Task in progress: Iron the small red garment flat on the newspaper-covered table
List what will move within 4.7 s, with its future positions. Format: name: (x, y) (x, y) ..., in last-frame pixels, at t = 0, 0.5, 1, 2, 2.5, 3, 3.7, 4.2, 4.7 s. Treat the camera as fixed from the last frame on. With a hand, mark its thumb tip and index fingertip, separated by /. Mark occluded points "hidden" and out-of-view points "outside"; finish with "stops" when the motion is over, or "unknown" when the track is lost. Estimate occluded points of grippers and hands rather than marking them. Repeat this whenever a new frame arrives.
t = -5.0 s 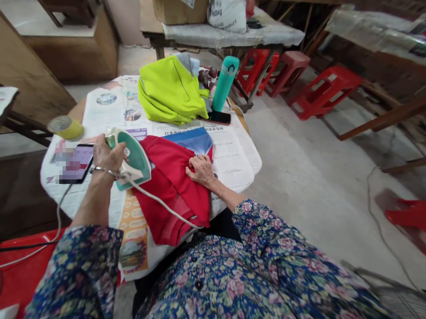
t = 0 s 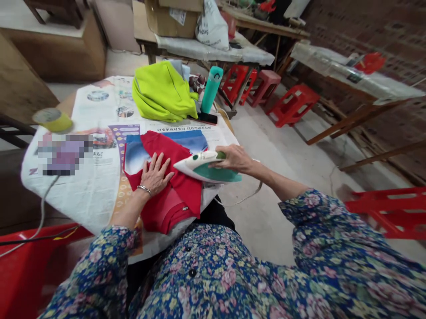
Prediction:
green and white iron: (208, 167) (199, 144) (167, 134) (148, 163) (196, 137) (210, 137) (190, 136) (160, 165) (174, 207)
left hand: (170, 171)/(169, 160) (188, 193)/(190, 175) (195, 197)/(194, 177) (193, 193)/(193, 176) (191, 190)/(191, 173) (189, 190)/(189, 173) (191, 190)/(191, 174) (169, 217)/(167, 206) unknown
right hand: (209, 165)/(213, 162) (192, 136)/(198, 132) (163, 131)/(166, 125) (135, 157)/(138, 146) (182, 127)/(189, 123) (203, 129)/(210, 124) (183, 128)/(190, 122) (150, 162)/(155, 151) (179, 217)/(176, 207)

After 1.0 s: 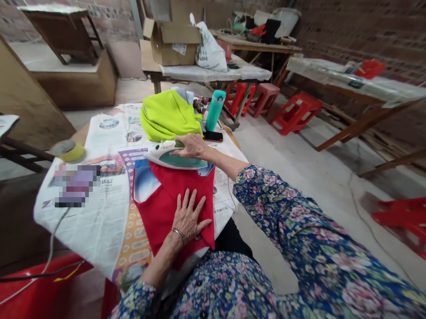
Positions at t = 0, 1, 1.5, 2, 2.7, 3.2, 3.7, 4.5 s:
green and white iron: (176, 155) (157, 185) (204, 155) (218, 155) (199, 155) (170, 187) (186, 235) (168, 184)
left hand: (206, 218)/(204, 197) (204, 214)/(203, 195) (202, 211)/(200, 192) (199, 210)/(198, 193) (201, 211)/(200, 193) (181, 244)/(178, 232) unknown
right hand: (172, 153)/(175, 146) (145, 181)/(148, 169) (190, 147)/(196, 142) (211, 147)/(218, 142) (191, 148)/(198, 142) (160, 186)/(164, 174) (192, 247)/(188, 235) (154, 181)/(160, 170)

